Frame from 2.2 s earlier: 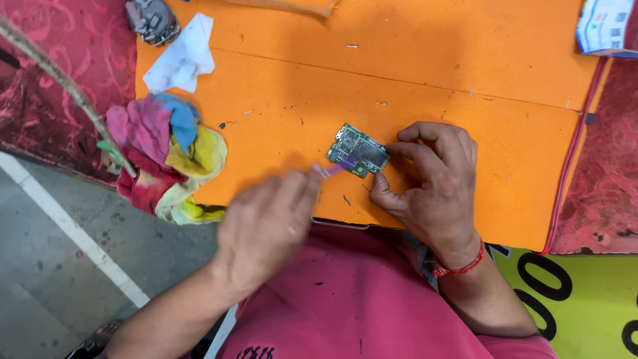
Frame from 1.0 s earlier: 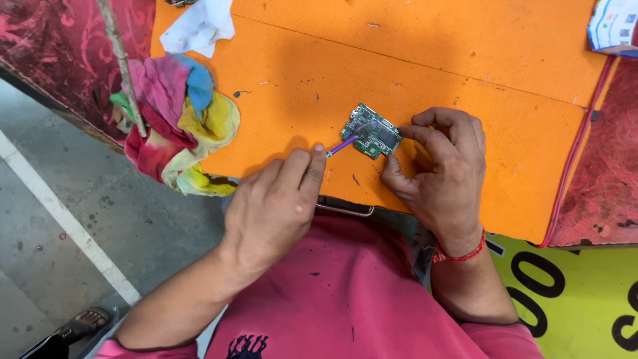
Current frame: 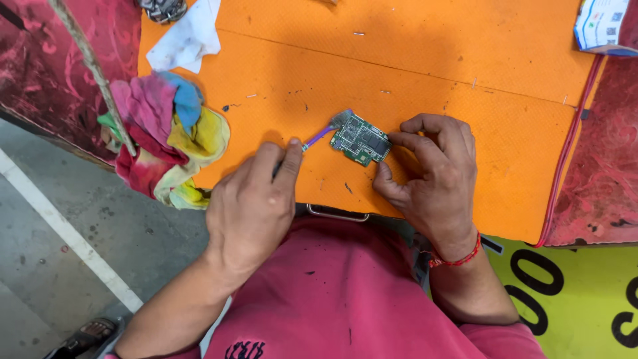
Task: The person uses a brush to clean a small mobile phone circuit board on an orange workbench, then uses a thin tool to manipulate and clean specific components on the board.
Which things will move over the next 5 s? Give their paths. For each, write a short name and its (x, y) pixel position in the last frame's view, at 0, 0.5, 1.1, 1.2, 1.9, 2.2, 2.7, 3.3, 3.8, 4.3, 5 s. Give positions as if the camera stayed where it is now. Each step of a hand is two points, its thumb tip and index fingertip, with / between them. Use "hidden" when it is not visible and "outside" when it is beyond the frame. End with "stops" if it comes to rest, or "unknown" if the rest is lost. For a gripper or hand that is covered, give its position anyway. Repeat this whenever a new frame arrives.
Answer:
purple and teal toothbrush: (304, 148) (307, 152) (305, 120) (336, 118) (353, 111) (360, 137) (385, 215) (394, 138) (376, 147) (394, 131) (401, 121)
small green circuit board: (360, 140) (353, 134) (354, 125) (355, 124) (358, 120) (355, 120) (355, 120) (352, 134) (351, 120) (362, 128) (365, 134)
left hand: (295, 178)/(301, 156) (286, 176)/(298, 146) (285, 130)/(304, 113) (298, 128)/(317, 113) (307, 121)/(323, 107) (351, 164)/(363, 154) (359, 201)/(369, 190) (354, 162)/(338, 126) (349, 150)/(331, 113) (349, 158)/(338, 114) (349, 162)/(339, 127)
right hand: (386, 163)/(395, 138) (385, 150)/(380, 122) (385, 141)/(388, 113) (384, 137)/(392, 108) (389, 137)/(402, 97) (370, 170)/(399, 115) (399, 251)/(387, 212) (405, 186)/(403, 136) (394, 185)/(371, 141) (412, 176)/(402, 130) (436, 139)/(408, 112)

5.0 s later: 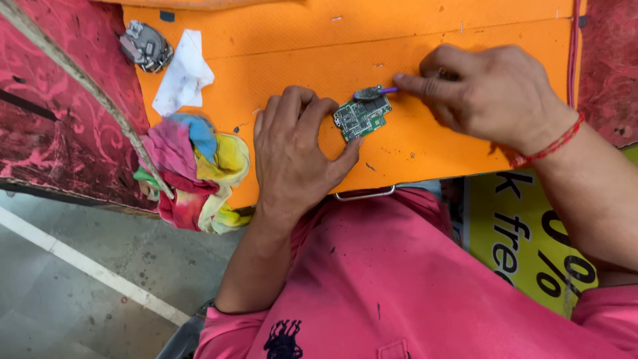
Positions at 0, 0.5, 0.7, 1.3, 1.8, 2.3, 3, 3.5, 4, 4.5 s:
purple and teal toothbrush: (394, 90) (388, 108) (397, 88) (378, 116) (389, 107) (383, 106) (381, 127) (352, 116) (390, 96) (390, 99)
small green circuit board: (361, 115) (354, 115) (357, 113) (356, 114) (356, 118) (355, 108) (353, 102) (356, 105) (356, 113) (359, 113)
left hand: (353, 145)/(334, 115) (349, 143)/(331, 111) (351, 144)/(331, 113) (347, 144)/(327, 106) (352, 146)/(333, 110) (356, 152)/(338, 125) (354, 146)/(339, 130) (349, 151)/(337, 137) (356, 154)/(341, 134) (361, 140)/(337, 109)
right hand: (434, 97)/(398, 79) (421, 122)/(377, 102) (434, 110)/(399, 82) (416, 146)/(378, 113) (419, 146)/(388, 103) (422, 147)/(389, 99) (428, 175)/(388, 127) (396, 166)/(363, 119) (427, 131)/(397, 92) (428, 130)/(394, 96)

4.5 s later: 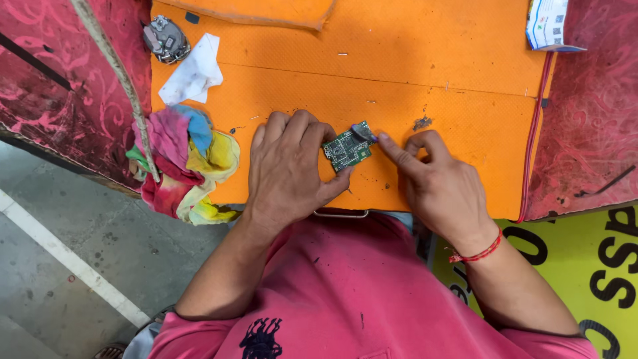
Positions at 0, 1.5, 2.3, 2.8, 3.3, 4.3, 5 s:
purple and teal toothbrush: (377, 140) (347, 162) (354, 172) (355, 167) (351, 178) (363, 167) (367, 159)
left hand: (346, 171)/(329, 140) (335, 170)/(326, 138) (344, 171)/(324, 141) (344, 176)/(323, 141) (343, 183)/(322, 153) stops
right hand: (406, 172)/(381, 138) (389, 178)/(345, 161) (387, 211)/(355, 170) (384, 211)/(357, 167) (386, 210)/(349, 179) (394, 206)/(366, 165) (401, 194)/(368, 158)

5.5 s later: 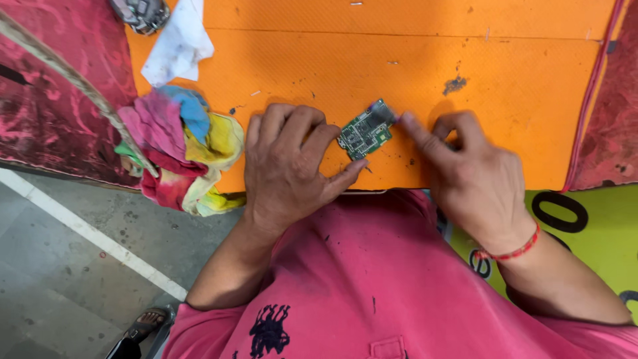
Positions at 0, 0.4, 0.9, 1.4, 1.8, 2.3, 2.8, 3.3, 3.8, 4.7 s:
purple and teal toothbrush: (398, 119) (378, 129) (398, 114) (377, 146) (408, 129) (388, 155) (343, 173) (255, 151) (260, 145) outside
small green circuit board: (366, 130) (368, 131) (366, 139) (364, 137) (362, 134) (357, 137) (371, 150) stops
left hand: (360, 166)/(335, 135) (361, 163)/(336, 136) (355, 168)/(333, 137) (353, 160)/(332, 131) (353, 162)/(335, 124) (353, 155)/(334, 120) (363, 178)/(373, 153) (249, 141)/(279, 158) (247, 135)/(284, 148) outside
right hand: (434, 159)/(409, 117) (422, 185)/(389, 135) (430, 154)/(404, 114) (424, 170)/(372, 146) (449, 174)/(420, 127) (404, 195)/(390, 147) (361, 174)/(355, 142) (383, 267)/(375, 231) (372, 258)/(352, 212) outside

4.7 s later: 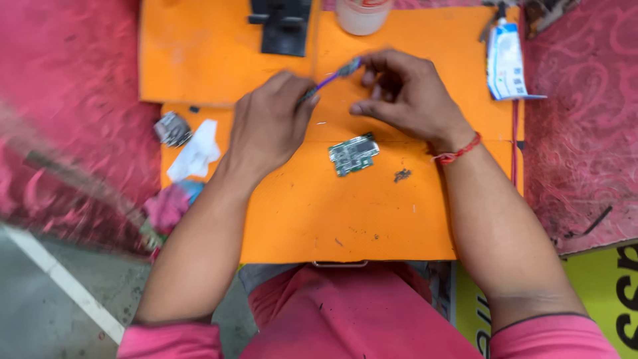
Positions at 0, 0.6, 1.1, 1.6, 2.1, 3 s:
purple and teal toothbrush: (313, 91) (311, 149) (317, 158) (313, 151) (312, 141) (319, 164)
left hand: (316, 97)/(311, 87) (297, 147)/(307, 141) (304, 161)/(309, 154) (311, 158)/(306, 148) (306, 143)/(306, 137) (303, 162)/(309, 161)
right hand: (353, 111)/(356, 69) (379, 163)/(369, 130) (374, 166)/(368, 137) (379, 164)/(372, 129) stops

